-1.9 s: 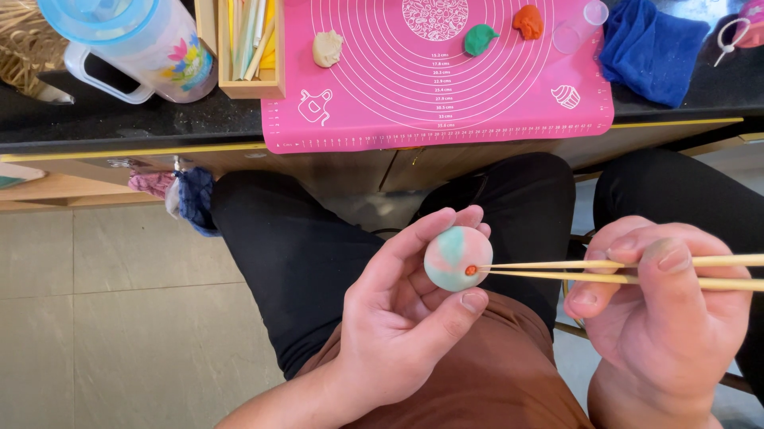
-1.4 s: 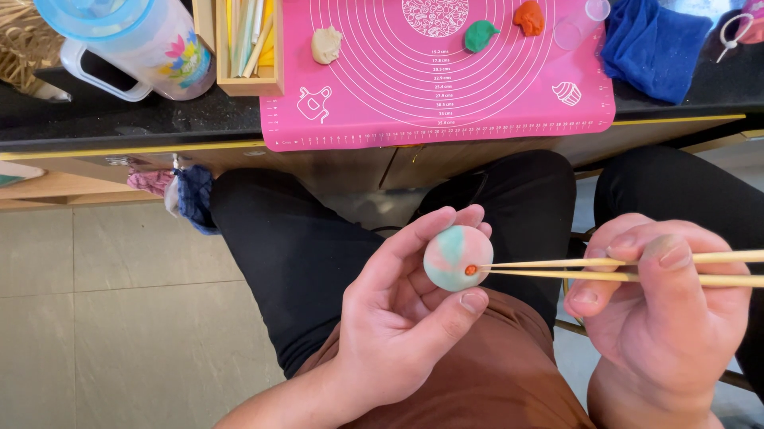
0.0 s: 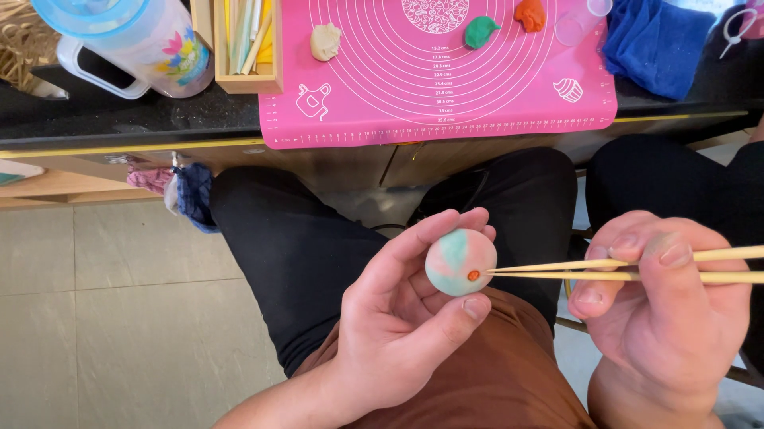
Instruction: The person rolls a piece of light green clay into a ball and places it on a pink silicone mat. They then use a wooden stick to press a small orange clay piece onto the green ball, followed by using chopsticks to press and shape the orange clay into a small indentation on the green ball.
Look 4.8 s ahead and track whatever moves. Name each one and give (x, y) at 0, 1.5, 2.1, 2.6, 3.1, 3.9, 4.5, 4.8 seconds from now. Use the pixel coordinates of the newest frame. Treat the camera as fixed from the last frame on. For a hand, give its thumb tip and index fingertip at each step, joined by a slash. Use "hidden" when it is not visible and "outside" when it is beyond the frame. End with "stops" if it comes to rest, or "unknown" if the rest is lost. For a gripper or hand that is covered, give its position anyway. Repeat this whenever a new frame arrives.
pink and green clay ball: (461, 262) (459, 261) (458, 261) (459, 261) (455, 259) (433, 220) (435, 222) (452, 245)
pair of wooden chopsticks: (637, 268) (634, 278) (634, 278) (638, 278) (650, 277) (691, 138) (660, 175) (643, 263)
left hand: (480, 308)/(454, 221) (479, 304)/(456, 221) (478, 305)/(455, 222) (479, 304)/(455, 222) (474, 302)/(452, 220) (408, 229)/(427, 187) (402, 217)/(437, 189) (427, 251)/(447, 199)
right hand: (663, 245)/(627, 253) (670, 252)/(630, 265) (674, 258)/(634, 260) (677, 256)/(639, 263) (689, 253)/(645, 260) (704, 111)/(690, 116) (683, 146)/(636, 156) (674, 249)/(627, 248)

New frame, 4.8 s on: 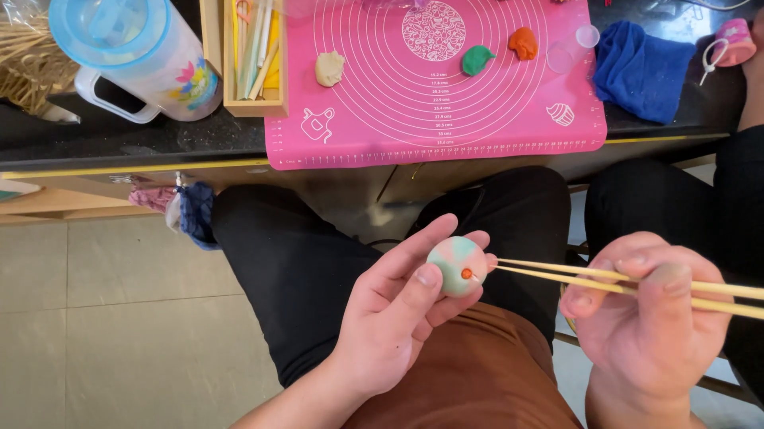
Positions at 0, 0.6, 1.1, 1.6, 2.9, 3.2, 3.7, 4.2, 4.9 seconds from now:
pink and green clay ball: (456, 267) (467, 288) (467, 285) (467, 286) (463, 287) (456, 267) (464, 265) (467, 270) (469, 283)
pair of wooden chopsticks: (639, 285) (641, 324) (633, 329) (631, 326) (632, 322) (629, 317) (635, 315) (631, 310) (621, 311)
left hand: (432, 273)/(451, 221) (436, 292)/(469, 241) (443, 291)/(466, 245) (441, 294)/(466, 244) (429, 279)/(470, 244) (422, 260)/(459, 223) (431, 261)/(463, 226) (435, 260)/(467, 228) (440, 269)/(474, 248)
right hand: (667, 271)/(623, 270) (708, 318)/(662, 316) (697, 326)/(648, 316) (690, 324)/(644, 312) (690, 316)/(645, 306) (684, 311)/(644, 305) (692, 310)/(649, 306) (687, 304)/(643, 298) (667, 300)/(626, 298)

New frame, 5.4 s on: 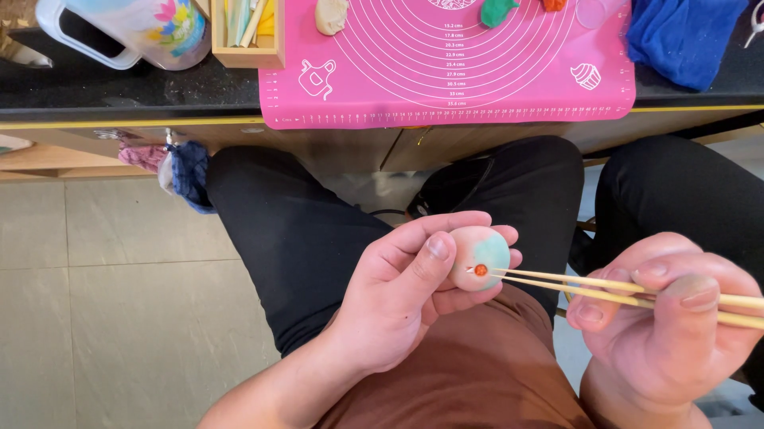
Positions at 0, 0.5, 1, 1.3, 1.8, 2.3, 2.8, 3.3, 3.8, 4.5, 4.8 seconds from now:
pink and green clay ball: (479, 259) (480, 259) (479, 258) (478, 255) (467, 241) (465, 230) (489, 263) (476, 272) stops
pair of wooden chopsticks: (639, 294) (638, 293) (639, 291) (639, 291) (641, 292) (645, 290) (665, 317) (660, 326) (646, 318) (638, 314) (637, 313)
left hand: (447, 241)/(486, 222) (448, 243)/(488, 224) (449, 242)/(486, 222) (451, 243)/(483, 221) (436, 231)/(476, 200) (440, 229)/(471, 190) (477, 303)/(474, 205) (504, 305)/(489, 222) (501, 287)/(486, 215) (498, 301)/(474, 199) (495, 300)/(471, 197)
right hand: (700, 286)/(652, 282) (697, 284)/(649, 280) (702, 282)/(652, 281) (706, 282)/(658, 279) (702, 283)/(653, 281) (709, 281)/(656, 279) (712, 290)/(687, 318) (745, 327)/(683, 320) (719, 312)/(662, 308) (707, 308)/(657, 303) (698, 299)/(651, 301)

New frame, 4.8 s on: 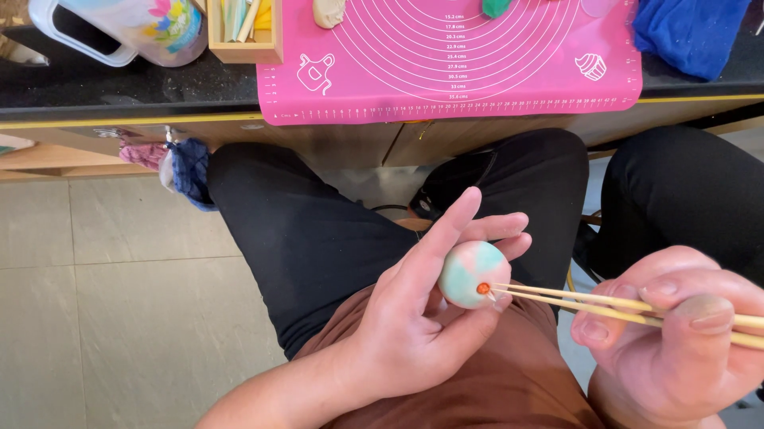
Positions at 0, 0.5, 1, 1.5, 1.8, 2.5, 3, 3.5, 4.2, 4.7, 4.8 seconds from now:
pair of wooden chopsticks: (645, 312) (645, 310) (643, 302) (641, 291) (638, 288) (635, 287) (636, 284) (637, 284) (641, 284) (643, 289) (643, 290)
left hand: (499, 300)/(473, 195) (497, 301)/(472, 196) (490, 293)/(470, 196) (497, 287)/(467, 198) stops
right hand: (709, 299)/(659, 300) (710, 295)/(660, 296) (702, 280)/(648, 287) (680, 267)/(635, 274) (676, 264)/(633, 274) (674, 261)/(628, 271) (669, 260)/(627, 271) (673, 258)/(628, 271) (674, 260)/(631, 271) stops

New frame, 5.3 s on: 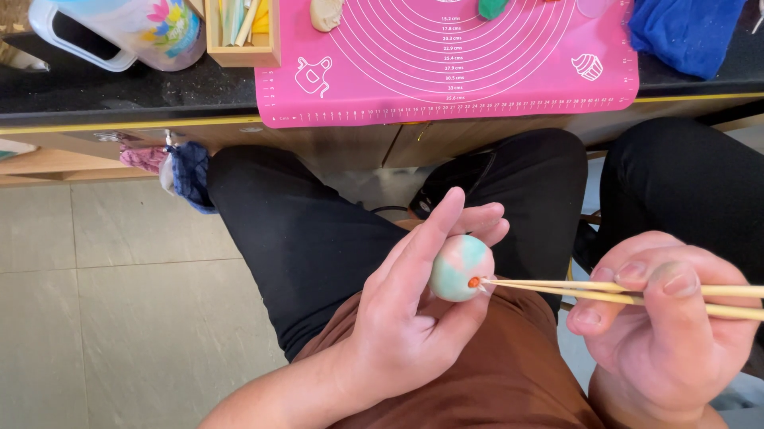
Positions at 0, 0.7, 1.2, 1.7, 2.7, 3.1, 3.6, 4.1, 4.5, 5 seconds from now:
pink and green clay ball: (462, 267) (458, 265) (457, 255) (456, 240) (468, 101) (457, 110) (407, 43) outside outside outside
pair of wooden chopsticks: (637, 294) (651, 284) (743, 112) (743, 116) outside (722, 21) outside outside hidden outside
blue cloth: (682, 32) (682, 32) (682, 32) (682, 32) (682, 32) (668, 16) outside outside hidden outside
left hand: (486, 281)/(453, 199) (486, 285)/(454, 194) (493, 292)/(463, 193) (492, 274)/(462, 181) (513, 139)/(466, 50) (503, 151)/(453, 62) (460, 90)/(402, 4) outside outside outside
right hand: (671, 269)/(631, 281) (698, 260)/(649, 271) (759, 85)/(744, 88) (734, 86)/(731, 96) (741, 42)/(749, 48) (699, 18)/(712, 14) unknown

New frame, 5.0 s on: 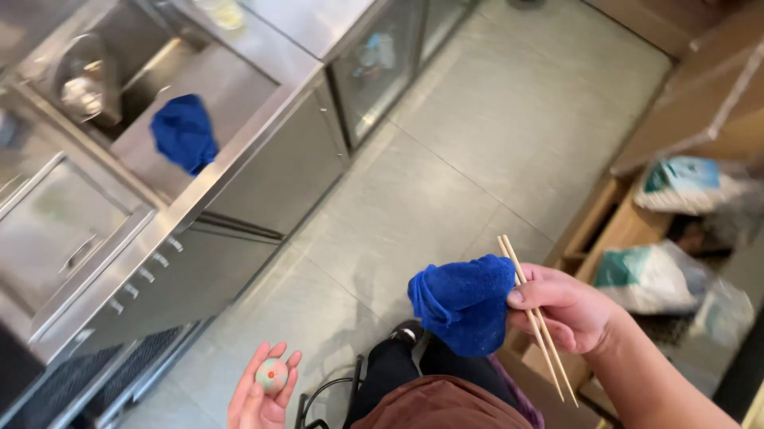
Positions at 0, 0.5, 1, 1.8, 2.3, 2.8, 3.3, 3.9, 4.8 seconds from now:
pink and green clay ball: (271, 375) (210, 387) (67, 421) outside outside outside outside outside outside
pair of wooden chopsticks: (537, 319) (354, 234) (74, 213) outside outside outside outside outside hidden
blue cloth: (463, 302) (307, 263) (98, 271) outside outside outside outside outside hidden
left hand: (259, 382)/(268, 348) (189, 397)/(200, 366) outside/(51, 416) outside outside outside outside outside outside
right hand: (513, 302)/(513, 302) (329, 241)/(356, 226) (61, 233)/(79, 228) outside outside outside outside outside unknown

